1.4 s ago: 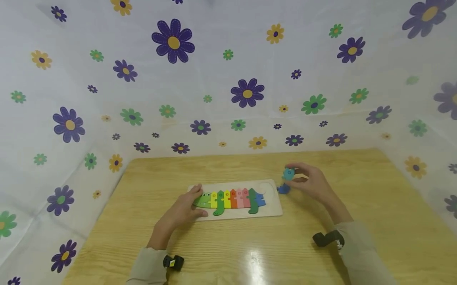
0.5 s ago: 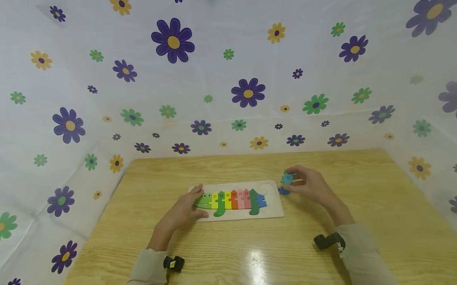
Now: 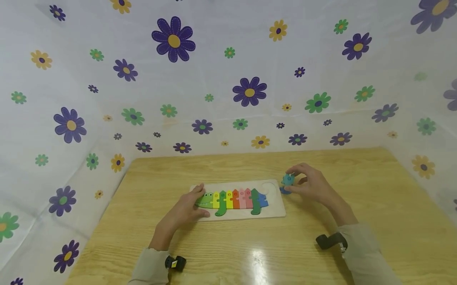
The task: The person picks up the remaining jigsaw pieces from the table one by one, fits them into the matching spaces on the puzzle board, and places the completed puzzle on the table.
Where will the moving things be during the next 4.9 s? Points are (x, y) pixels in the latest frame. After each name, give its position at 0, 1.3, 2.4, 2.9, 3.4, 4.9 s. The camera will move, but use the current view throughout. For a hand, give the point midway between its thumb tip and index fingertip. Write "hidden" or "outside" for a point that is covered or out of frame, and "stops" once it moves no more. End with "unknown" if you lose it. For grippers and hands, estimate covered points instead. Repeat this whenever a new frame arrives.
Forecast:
light blue puzzle piece: (288, 180) (284, 185) (281, 189) (279, 191) (278, 191) (272, 194)
right hand: (285, 180) (282, 185) (279, 189) (278, 191) (276, 192) (270, 195)

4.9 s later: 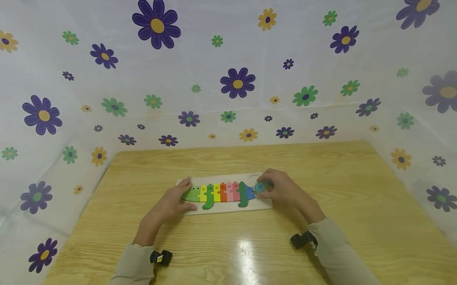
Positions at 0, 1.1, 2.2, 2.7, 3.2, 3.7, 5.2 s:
dark blue tail-tip puzzle piece: (271, 184) (271, 184) (271, 184) (271, 184) (271, 184) (279, 179) (284, 177)
right hand: (258, 188) (255, 190) (258, 189) (268, 180) (275, 174) (272, 177) (278, 180)

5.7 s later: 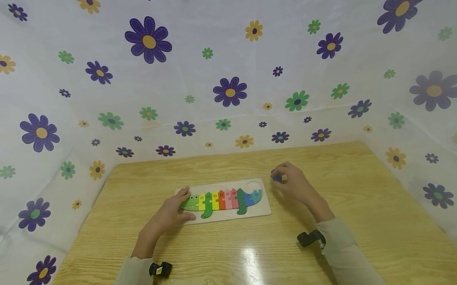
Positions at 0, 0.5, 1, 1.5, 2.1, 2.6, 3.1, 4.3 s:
dark blue tail-tip puzzle piece: (277, 177) (275, 172) (274, 172) (272, 173) (270, 174) (267, 175) (264, 177) (258, 183)
right hand: (273, 180) (270, 171) (270, 172) (268, 173) (266, 175) (264, 176) (262, 178) (257, 184)

